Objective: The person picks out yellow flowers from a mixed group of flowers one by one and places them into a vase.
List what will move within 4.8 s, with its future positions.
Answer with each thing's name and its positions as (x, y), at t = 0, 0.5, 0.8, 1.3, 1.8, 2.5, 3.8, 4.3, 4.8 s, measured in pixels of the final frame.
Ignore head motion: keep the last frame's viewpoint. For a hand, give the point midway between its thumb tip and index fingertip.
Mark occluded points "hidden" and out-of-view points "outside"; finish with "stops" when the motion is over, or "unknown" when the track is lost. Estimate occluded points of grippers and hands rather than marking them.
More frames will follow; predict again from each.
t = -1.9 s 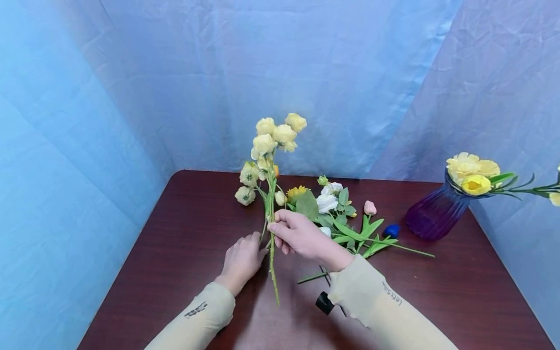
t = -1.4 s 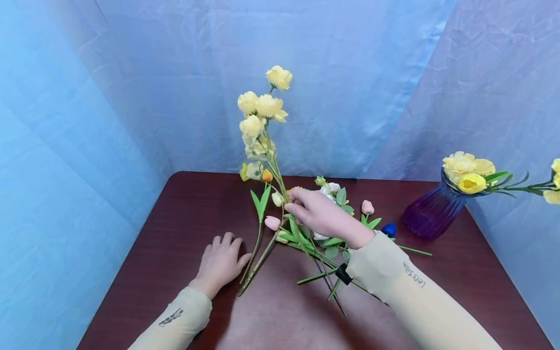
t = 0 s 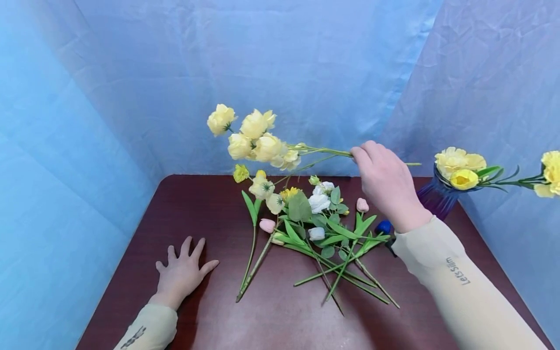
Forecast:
pale yellow multi-bloom flower spray: (280, 154) (321, 143) (336, 137) (379, 99) (411, 84) (485, 66) (501, 75) (461, 95) (443, 115)
right hand: (359, 154) (383, 153) (392, 151) (418, 139) (434, 135) (468, 124) (476, 132) (456, 149) (447, 164)

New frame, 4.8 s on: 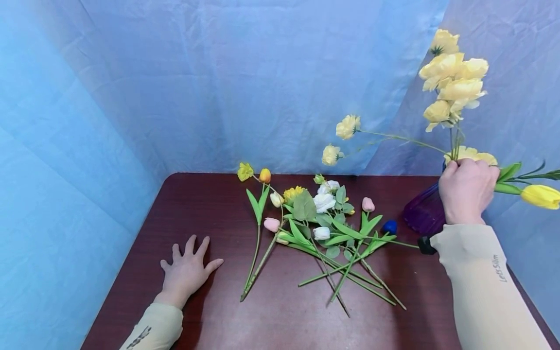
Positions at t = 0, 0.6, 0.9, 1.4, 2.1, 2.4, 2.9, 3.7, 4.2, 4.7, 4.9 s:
sunflower: (302, 202) (302, 202) (302, 202) (302, 202) (302, 202) (302, 202) (301, 202) (296, 196) (289, 180) (282, 180) (288, 178)
right hand: (457, 163) (455, 164) (424, 169) (380, 182) (346, 210) (326, 233) (317, 247) (319, 232) (323, 210) (339, 190) (346, 183)

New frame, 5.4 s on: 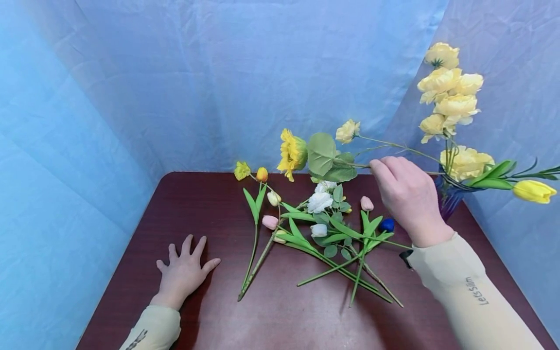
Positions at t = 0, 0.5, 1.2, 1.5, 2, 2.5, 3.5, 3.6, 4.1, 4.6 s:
sunflower: (318, 158) (357, 130) (414, 88) (435, 79) (456, 103) (455, 137) (459, 143) stops

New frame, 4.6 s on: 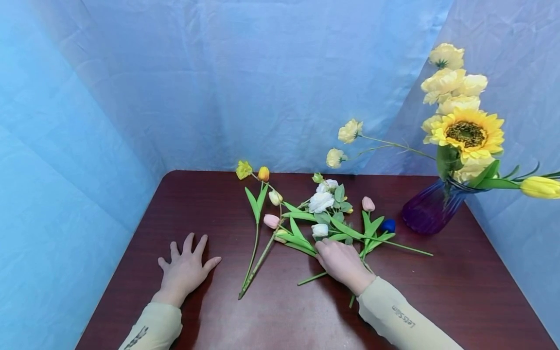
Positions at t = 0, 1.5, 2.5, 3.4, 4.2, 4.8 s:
orange-yellow tulip: (257, 208) (257, 208) (252, 208) (248, 209) (255, 205) (269, 225)
pink tulip: (301, 240) (362, 212) (373, 223) stops
right hand: (320, 255) (365, 231) (373, 240) (372, 229) (342, 232) (339, 237)

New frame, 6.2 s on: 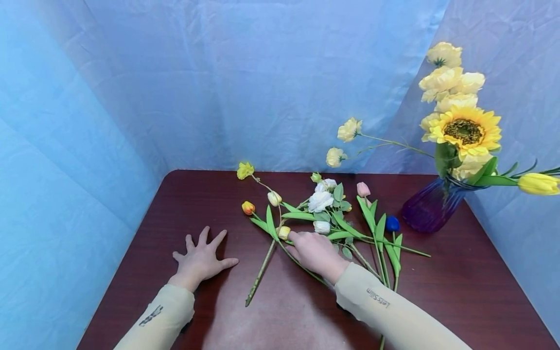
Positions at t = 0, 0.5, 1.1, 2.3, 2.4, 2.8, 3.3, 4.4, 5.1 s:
orange-yellow tulip: (272, 232) (270, 231) (270, 225) (351, 175) (356, 173) (354, 179) (367, 176) (413, 138) (440, 116)
right hand: (291, 245) (284, 245) (295, 234) (384, 178) (389, 177) (390, 183) (399, 182) (429, 156) (448, 144)

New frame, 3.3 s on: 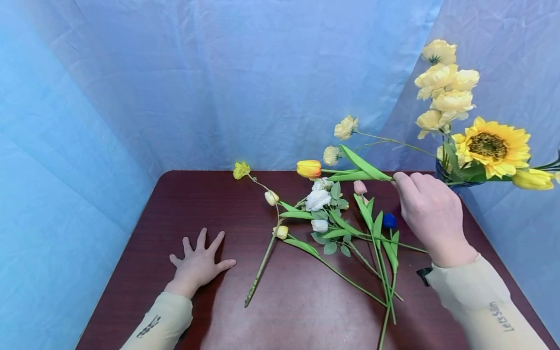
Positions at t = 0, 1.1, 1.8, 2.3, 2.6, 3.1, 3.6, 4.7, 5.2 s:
orange-yellow tulip: (365, 174) (410, 136) (437, 113) (438, 114) (471, 104) (469, 105) (468, 100) (438, 155) (444, 160)
right hand: (397, 180) (426, 154) (444, 142) (448, 143) (466, 132) (467, 131) (466, 132) (450, 179) (375, 199)

